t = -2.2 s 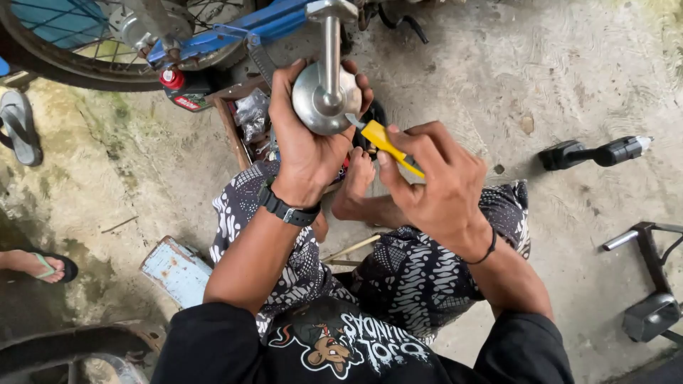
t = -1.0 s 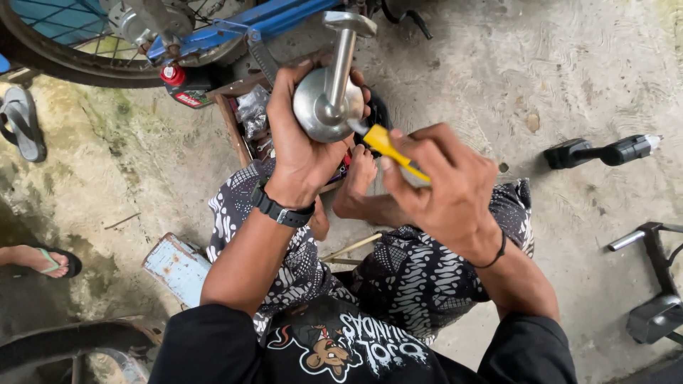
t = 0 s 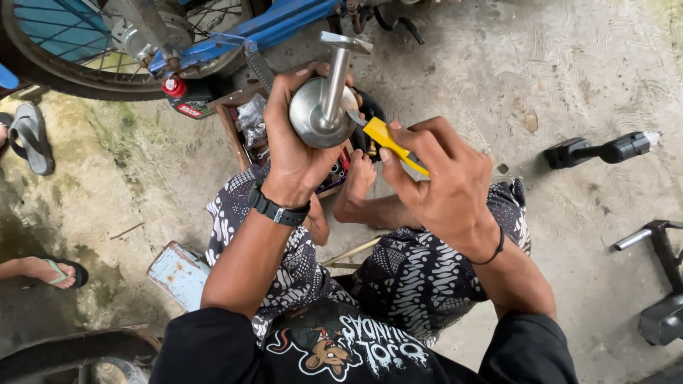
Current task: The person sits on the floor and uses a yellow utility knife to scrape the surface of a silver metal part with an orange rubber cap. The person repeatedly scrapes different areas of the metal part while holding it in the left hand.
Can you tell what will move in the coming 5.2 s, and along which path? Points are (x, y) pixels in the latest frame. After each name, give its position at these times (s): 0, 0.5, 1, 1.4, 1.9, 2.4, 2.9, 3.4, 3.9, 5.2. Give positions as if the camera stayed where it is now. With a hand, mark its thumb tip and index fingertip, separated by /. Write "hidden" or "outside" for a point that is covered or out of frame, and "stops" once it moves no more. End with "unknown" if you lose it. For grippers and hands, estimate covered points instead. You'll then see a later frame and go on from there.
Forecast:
silver metal part with orange cap: (324, 107) (338, 111) (374, 120) (391, 177) (410, 246) (416, 265) (438, 288) (448, 320) (450, 321) (440, 321)
yellow utility knife: (388, 142) (402, 143) (456, 133) (480, 208) (484, 275) (491, 291) (508, 318) (535, 352) (506, 347) (511, 349)
left hand: (306, 74)/(327, 74) (323, 77)/(344, 80) (341, 100)/(381, 89) (366, 154)/(401, 147) (391, 222)/(418, 221) (398, 239)/(425, 238) (417, 262)/(448, 265) (426, 293)/(458, 298) (433, 295)/(457, 293) (419, 293)/(452, 298)
right hand: (388, 146)/(392, 133) (398, 147)/(406, 134) (475, 142)/(466, 127) (477, 202)/(466, 190) (449, 278)/(475, 257) (458, 303)/(484, 275) (479, 331)/(503, 305) (506, 358)/(529, 329) (482, 358)/(512, 341) (486, 358)/(518, 345)

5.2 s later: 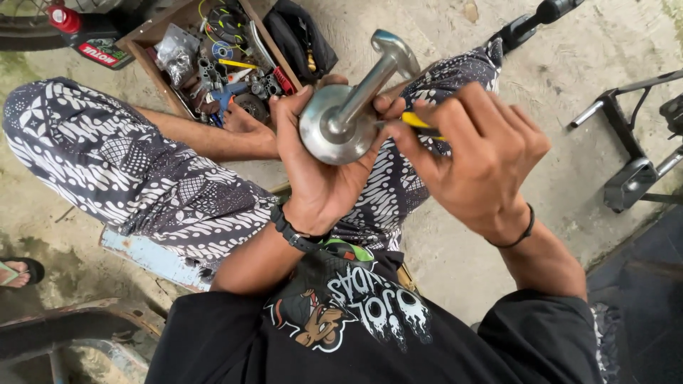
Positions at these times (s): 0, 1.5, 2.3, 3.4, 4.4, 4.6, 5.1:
silver metal part with orange cap: (340, 119) (349, 105) (349, 101) (341, 102) (332, 99) stops
yellow utility knife: (417, 124) (426, 113) (417, 117) (407, 111) (389, 117) (387, 118) (369, 131)
left hand: (307, 88)/(344, 85) (308, 82)/(340, 72) (312, 80)/(342, 66) (301, 83)/(330, 69) (292, 83)/(318, 66) (292, 84)/(315, 68) (290, 90)/(306, 77)
right hand: (387, 133)/(429, 128) (396, 121)/(434, 119) (393, 122)/(430, 124) (375, 113)/(420, 115) (359, 130)/(403, 125) (357, 130)/(401, 126) (336, 140)/(383, 129)

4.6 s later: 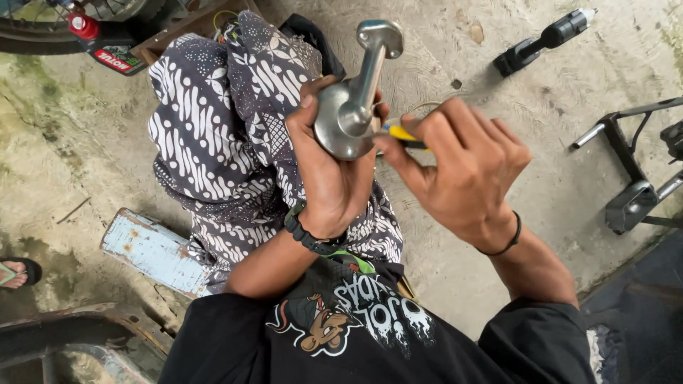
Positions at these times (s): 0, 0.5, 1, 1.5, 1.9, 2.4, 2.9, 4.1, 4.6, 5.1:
silver metal part with orange cap: (350, 115) (348, 115) (343, 118) (340, 115) (340, 119) (338, 119) (338, 120) (324, 118) (302, 127) (300, 132)
yellow utility knife: (404, 134) (387, 147) (388, 141) (382, 145) (387, 138) (386, 138) (389, 135) (385, 155) (347, 151) (347, 164)
left hand: (313, 98)/(336, 84) (310, 105)/(327, 92) (308, 109)/(318, 93) (306, 109)/(315, 92) (309, 116)/(311, 102) (313, 123)/(306, 103) (314, 126)/(304, 108) (304, 119)/(307, 98) (297, 133)/(285, 110) (295, 143)/(285, 120)
right hand: (375, 145)/(416, 142) (355, 154)/(400, 146) (361, 154)/(406, 145) (358, 156)/(399, 150) (359, 153)/(403, 145) (356, 149)/(404, 142) (358, 143)/(402, 139) (369, 157)/(375, 115) (337, 154)/(336, 120) (335, 165)/(338, 142)

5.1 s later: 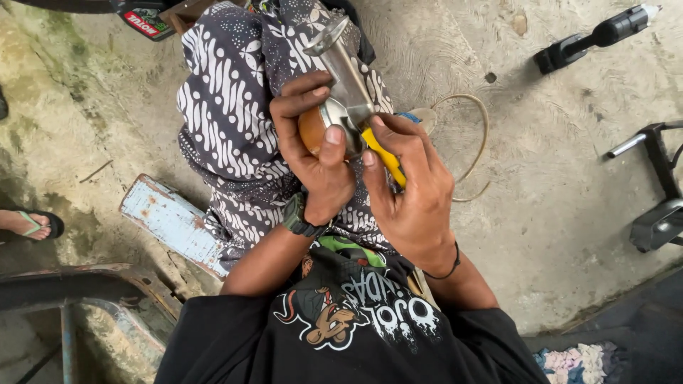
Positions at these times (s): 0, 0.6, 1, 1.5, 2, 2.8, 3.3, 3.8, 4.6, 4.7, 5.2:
silver metal part with orange cap: (338, 115) (343, 128) (350, 128) (360, 128) (365, 133) (368, 141) (377, 151) (370, 153) (343, 131) (340, 129) (321, 105)
yellow utility knife: (383, 154) (388, 169) (393, 173) (397, 173) (401, 176) (406, 177) (427, 176) (433, 156) (396, 188) (390, 191) (355, 203)
left hand: (333, 127)/(322, 100) (334, 136)/(326, 112) (335, 135)/(332, 111) (337, 124)/(341, 103) (338, 118)/(356, 104) (340, 114)/(377, 108) (354, 120)/(391, 118) (344, 119)/(383, 119) (309, 117)/(336, 97) (309, 120)/(335, 94) (283, 102)/(298, 71)
right hand: (371, 154)/(375, 129) (372, 171)/(382, 148) (378, 172)/(389, 158) (385, 172)/(393, 149) (391, 178)/(395, 153) (405, 192)/(403, 162) (417, 199)/(406, 168) (426, 178)/(427, 154) (389, 162)/(398, 149) (385, 164)/(393, 161) (346, 187)/(347, 171)

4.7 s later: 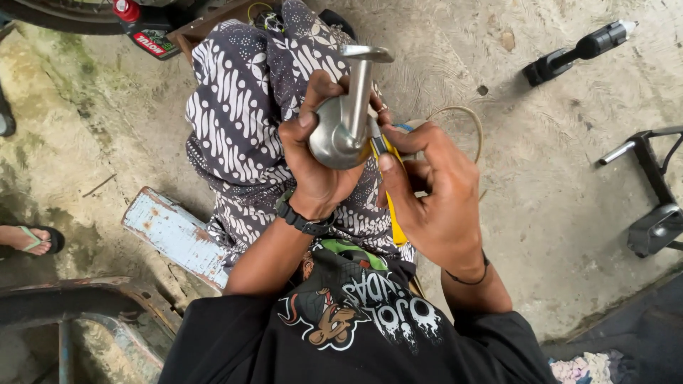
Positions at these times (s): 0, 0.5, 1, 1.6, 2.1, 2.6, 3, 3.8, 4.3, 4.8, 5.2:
silver metal part with orange cap: (343, 127) (324, 105) (331, 117) (333, 127) (328, 131) (327, 131) (302, 94) (264, 35) outside outside outside
yellow utility knife: (390, 183) (357, 196) (422, 137) (412, 134) (406, 144) (407, 130) (454, 61) outside outside outside outside
left hand: (314, 119)/(337, 95) (290, 103)/(304, 75) (293, 86)/(326, 82) (303, 101)/(323, 95) (301, 105)/(320, 102) (295, 104)/(312, 102) (256, 63)/(291, 54) outside outside outside outside
right hand: (384, 158)/(392, 156) (348, 181)/(349, 167) (385, 124)/(403, 123) (371, 112)/(399, 126) (362, 127)/(392, 137) (365, 107)/(392, 120) (408, 53)/(435, 32) unknown

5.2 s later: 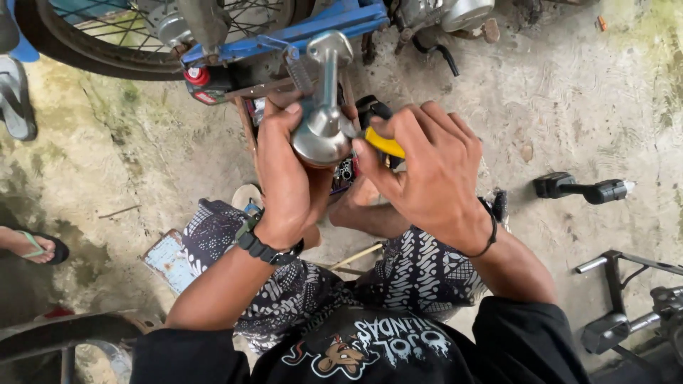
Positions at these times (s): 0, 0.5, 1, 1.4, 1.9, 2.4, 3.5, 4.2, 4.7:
silver metal part with orange cap: (323, 129) (327, 121) (335, 117) (339, 118) (341, 120) (344, 118) (360, 123) (367, 135) (364, 143)
yellow utility knife: (384, 143) (382, 123) (391, 125) (394, 121) (396, 118) (396, 116) (420, 126) (431, 131) (419, 141)
left hand: (297, 107)/(301, 92) (306, 105)/(313, 97) (318, 101)/(321, 93) (319, 103)/(323, 94) (324, 100)/(338, 89) (329, 99)/(340, 96) (355, 105)/(346, 96) (364, 118)/(360, 108) (361, 122)/(363, 112)
right hand: (352, 135)/(383, 133) (357, 122)/(377, 120) (362, 122)/(386, 121) (363, 121)/(387, 120) (364, 113)/(391, 115) (367, 110)/(392, 110) (400, 109)/(393, 113) (390, 121)/(408, 121) (389, 128)/(403, 125)

